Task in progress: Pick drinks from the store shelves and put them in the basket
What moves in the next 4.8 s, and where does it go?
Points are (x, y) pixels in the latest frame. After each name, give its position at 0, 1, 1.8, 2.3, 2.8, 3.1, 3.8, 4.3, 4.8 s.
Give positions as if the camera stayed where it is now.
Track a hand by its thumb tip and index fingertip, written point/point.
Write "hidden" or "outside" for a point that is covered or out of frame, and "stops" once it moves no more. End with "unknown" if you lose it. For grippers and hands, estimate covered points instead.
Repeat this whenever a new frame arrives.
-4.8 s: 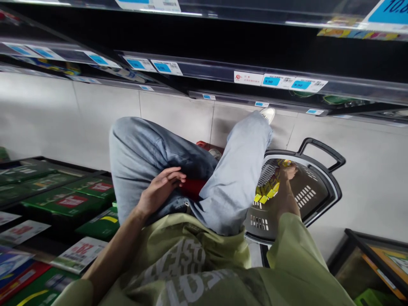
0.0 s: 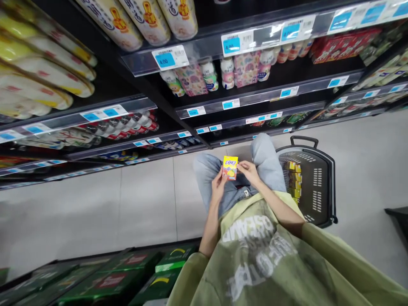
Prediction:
yellow and pink drink carton: (230, 167) (230, 168) (227, 171) (216, 175) (216, 176) (219, 175) (233, 167) stops
left hand: (227, 174)/(223, 166) (229, 175)/(224, 165) (232, 175)/(224, 167) (207, 172)/(224, 168) (208, 172)/(225, 168) (209, 171)/(226, 169) (231, 179)/(223, 167) stops
right hand: (236, 165)/(237, 167) (237, 165)/(238, 166) (233, 172)/(235, 168) (232, 172)/(233, 170) (232, 174)/(232, 171) (231, 174)/(231, 171) (236, 161)/(230, 169) (236, 162)/(228, 168) (234, 167)/(231, 166)

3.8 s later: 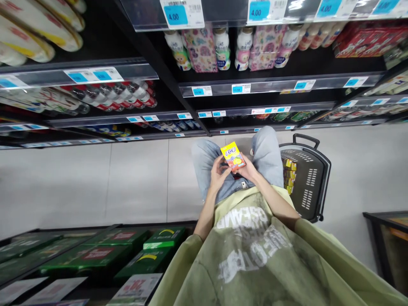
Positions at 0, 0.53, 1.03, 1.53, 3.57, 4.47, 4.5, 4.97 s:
yellow and pink drink carton: (233, 156) (232, 156) (232, 158) (236, 163) (290, 174) (290, 165) stops
left hand: (230, 168)/(223, 156) (230, 168)/(223, 157) (231, 168)/(225, 159) (233, 171)/(226, 159) (243, 165)/(244, 165) (250, 164)/(247, 168) stops
right hand: (237, 151)/(229, 159) (237, 152)/(228, 158) (235, 156)/(230, 156) (235, 153)/(230, 159) (286, 181)/(291, 179) (285, 170)/(295, 168) (285, 169)/(296, 167) (287, 164)/(299, 164)

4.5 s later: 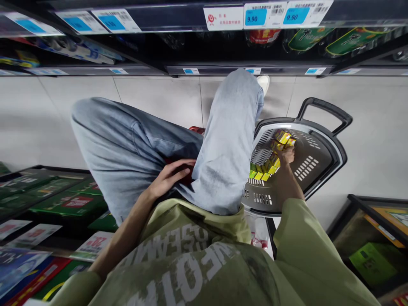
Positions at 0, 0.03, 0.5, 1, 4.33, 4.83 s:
right hand: (275, 148)/(290, 147) (275, 147)/(291, 146) (280, 141)/(297, 143) (282, 140)/(296, 146) unknown

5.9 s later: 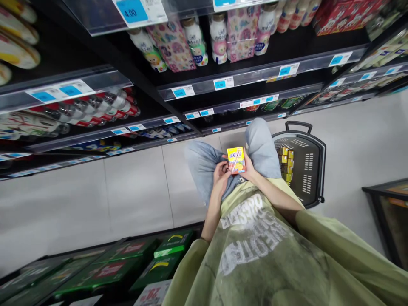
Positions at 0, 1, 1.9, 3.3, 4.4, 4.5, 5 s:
yellow and pink drink carton: (236, 160) (236, 159) (227, 164) (222, 164) (231, 162) (231, 166) (244, 182)
left hand: (231, 172)/(225, 164) (234, 171)/(226, 164) (222, 164)/(225, 161) (222, 164)/(221, 161) (238, 173)/(229, 167) (236, 178)/(229, 171) (236, 186)/(235, 179)
right hand: (240, 146)/(225, 149) (242, 146)/(227, 149) (233, 155)/(232, 155) (230, 158)/(228, 157) (235, 152)/(228, 157) (234, 160)/(232, 157) (251, 191)/(248, 173)

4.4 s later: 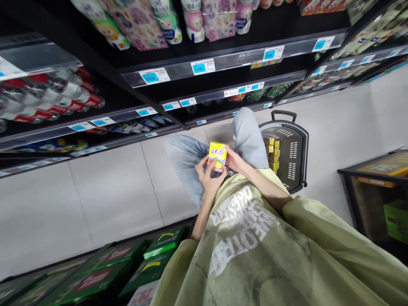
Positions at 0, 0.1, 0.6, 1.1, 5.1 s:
yellow and pink drink carton: (217, 156) (218, 160) (231, 175) (267, 165) hidden
left hand: (225, 167)/(216, 161) (224, 172)/(216, 165) (223, 181)/(222, 173) (231, 168)/(236, 169) unknown
right hand: (220, 146)/(214, 150) (220, 154)/(218, 151) (239, 184)/(235, 166) (273, 171)/(274, 158) unknown

